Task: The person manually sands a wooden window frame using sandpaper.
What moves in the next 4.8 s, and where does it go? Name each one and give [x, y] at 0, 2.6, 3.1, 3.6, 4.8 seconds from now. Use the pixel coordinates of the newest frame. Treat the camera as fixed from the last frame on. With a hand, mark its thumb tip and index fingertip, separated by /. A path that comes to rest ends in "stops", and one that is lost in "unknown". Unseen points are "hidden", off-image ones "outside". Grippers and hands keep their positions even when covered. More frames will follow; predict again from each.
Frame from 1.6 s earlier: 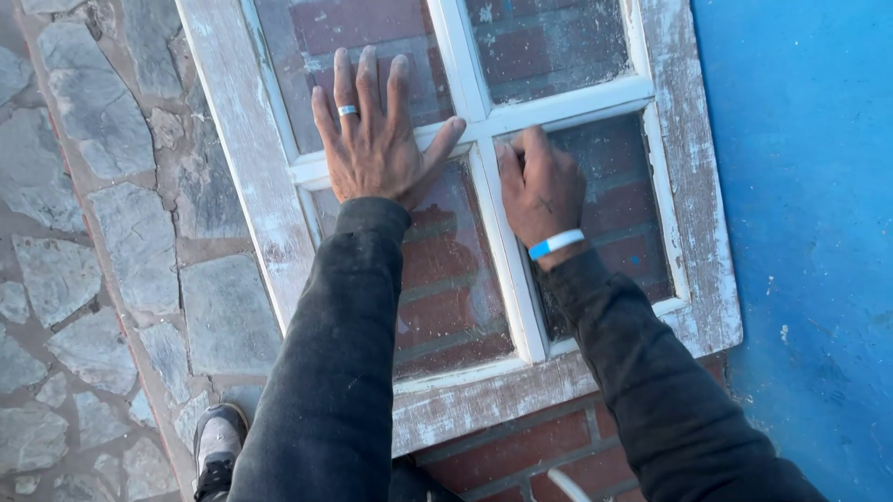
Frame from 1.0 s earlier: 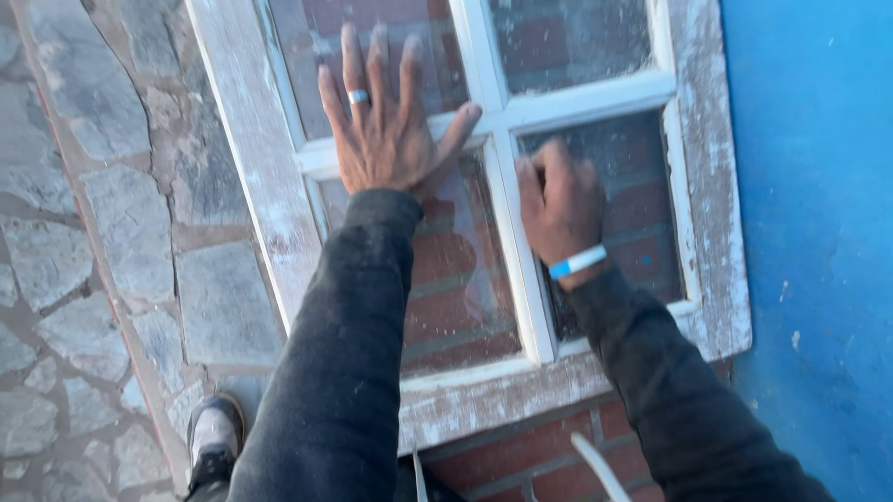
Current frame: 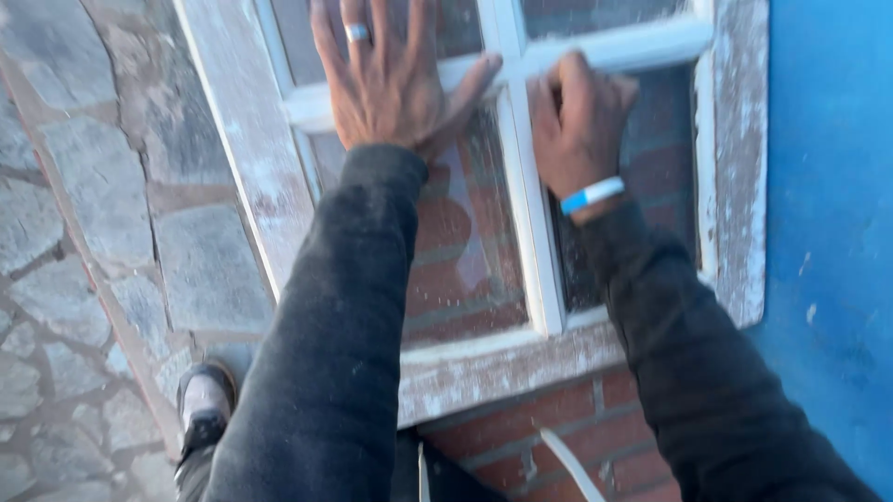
small folded piece of sandpaper: [554, 95] [682, 282] [662, 286] [677, 299] hidden
right hand: [529, 95]/[548, 111] [676, 282]/[683, 277] [673, 280]/[666, 281] [689, 310]/[676, 293] [623, 350]/[635, 306]

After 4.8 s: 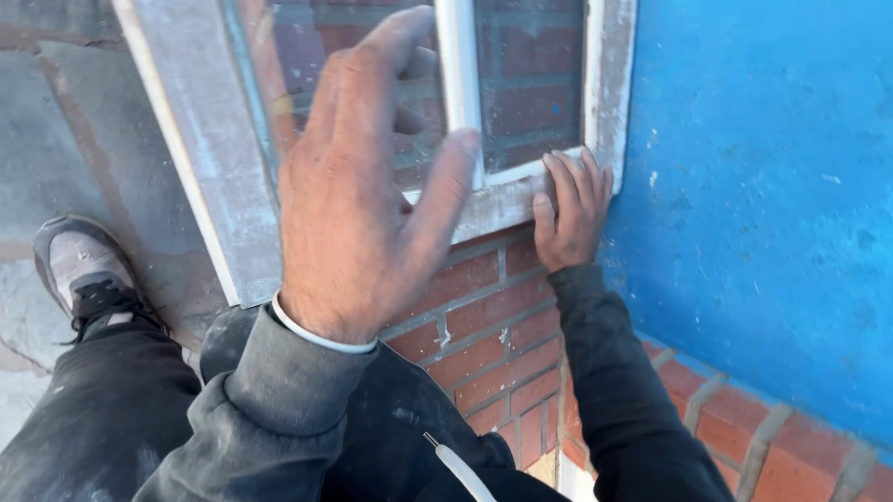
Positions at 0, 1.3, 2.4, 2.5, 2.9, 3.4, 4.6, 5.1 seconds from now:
small folded piece of sandpaper: hidden [526, 168] [508, 173] [507, 173] [525, 170] [545, 166] hidden [540, 156]
left hand: [455, 150]/[408, 39] [456, 138]/[411, 67] [427, 136]/[384, 55] [427, 125]/[388, 70] [413, 139]/[373, 56] [433, 139]/[387, 68] [420, 132]/[379, 65] [437, 129]/[385, 84]
right hand: [530, 195]/[537, 160] [521, 201]/[520, 168] [541, 185]/[547, 157] [512, 200]/[515, 170] [556, 185]/[560, 154] [551, 188]/[555, 161] [546, 194]/[559, 154] [537, 194]/[546, 154]

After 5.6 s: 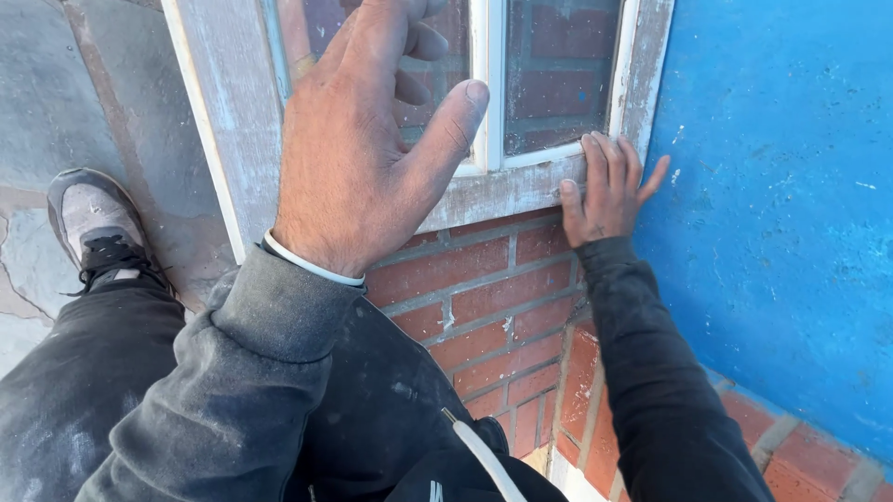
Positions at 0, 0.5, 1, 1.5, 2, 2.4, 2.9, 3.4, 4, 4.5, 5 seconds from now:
left hand: [473, 96]/[432, 6] [458, 96]/[422, 11] [459, 89]/[427, 12] [462, 99]/[433, 20] [471, 103]/[433, 29] [457, 94]/[423, 39] [454, 100]/[421, 46] [462, 103]/[430, 42] [460, 97]/[429, 56] [464, 93]/[422, 61] [450, 112]/[426, 45]
right hand: [566, 179]/[586, 140] [583, 175]/[588, 144] [539, 185]/[557, 150] [561, 174]/[579, 139] [571, 175]/[587, 136] [547, 190]/[563, 146] [538, 188]/[559, 143] [512, 200]/[528, 152] [519, 194]/[537, 147] [539, 180]/[545, 139] [555, 183]/[565, 145]

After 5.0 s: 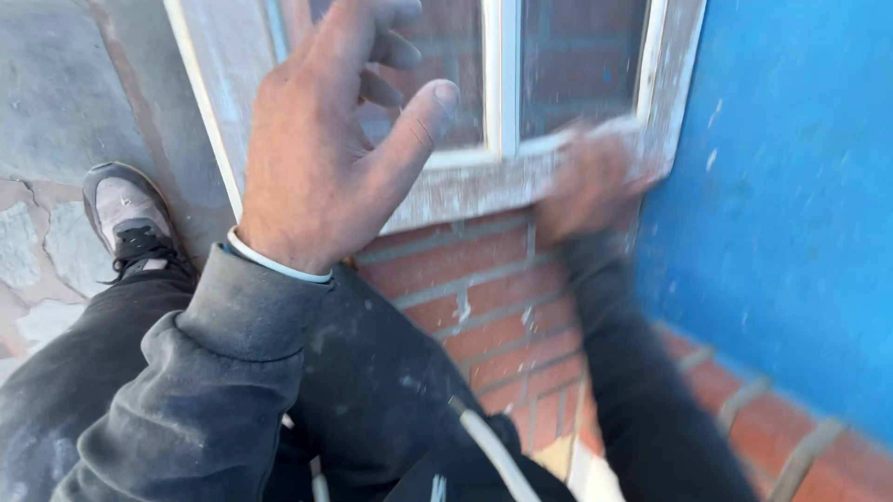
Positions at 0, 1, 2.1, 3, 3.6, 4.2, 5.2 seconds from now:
left hand: [432, 100]/[401, 26] [428, 93]/[392, 17] [451, 93]/[425, 12] [439, 87]/[420, 13] [443, 79]/outside [458, 73]/outside [443, 55]/outside
right hand: [572, 168]/[585, 126] [532, 187]/[545, 137] [553, 174]/[576, 126] [577, 168]/[591, 130] [604, 156]/[607, 126] [663, 62]/[663, 62] [662, 27]/outside

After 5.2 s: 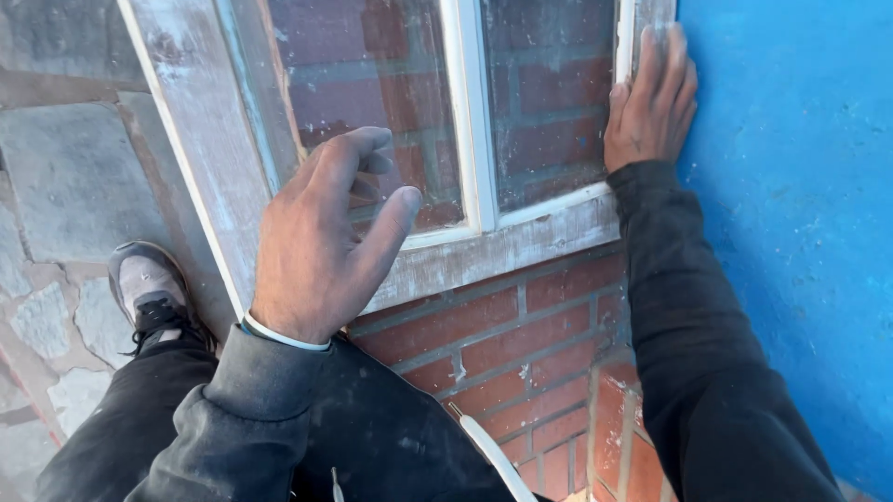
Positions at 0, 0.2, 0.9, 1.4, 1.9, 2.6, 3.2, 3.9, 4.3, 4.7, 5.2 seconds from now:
small folded piece of sandpaper: hidden hidden hidden hidden hidden [619, 51] [615, 66] [629, 67] hidden hidden hidden
left hand: [408, 196]/[374, 140] [325, 157]/[246, 72] [300, 176]/[184, 106] [296, 172]/[183, 102] [302, 166]/[186, 95] [300, 161]/[177, 87] [308, 161]/[184, 90] [312, 158]/[191, 89] [310, 161]/[198, 90] stops
right hand: [622, 104]/[647, 58] [614, 106]/[637, 51] [606, 73]/[622, 13] [608, 52]/outside [609, 20]/outside [621, 59]/[638, 57] [603, 81]/[627, 73] [620, 78]/[641, 79] [629, 63]/[640, 64] [636, 38]/[647, 37] [627, 87]/[643, 69]

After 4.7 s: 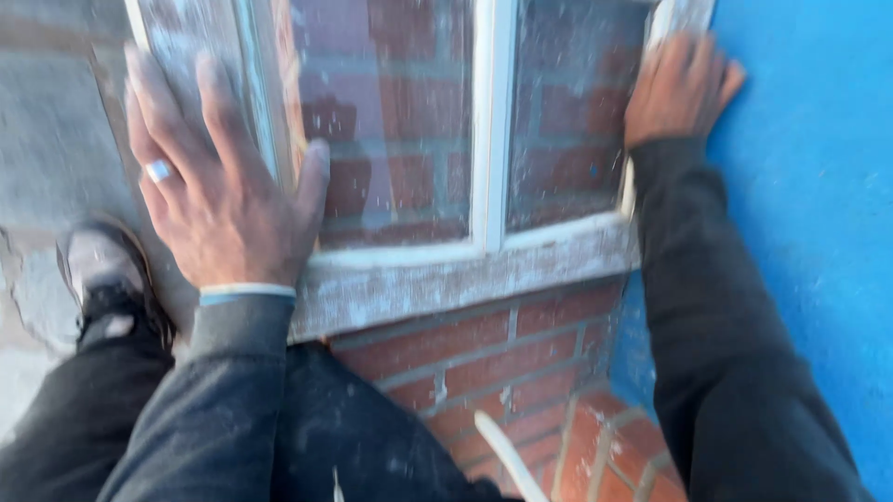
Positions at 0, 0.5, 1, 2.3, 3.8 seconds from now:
left hand: [313, 155]/[204, 66] [312, 155]/[198, 62] [316, 156]/[204, 66] [328, 144]/[213, 51] [323, 150]/[207, 61]
right hand: [651, 70]/[661, 69] [634, 116]/[652, 100] [637, 62]/[651, 62] [661, 59]/[672, 59] [626, 146]/[636, 149]

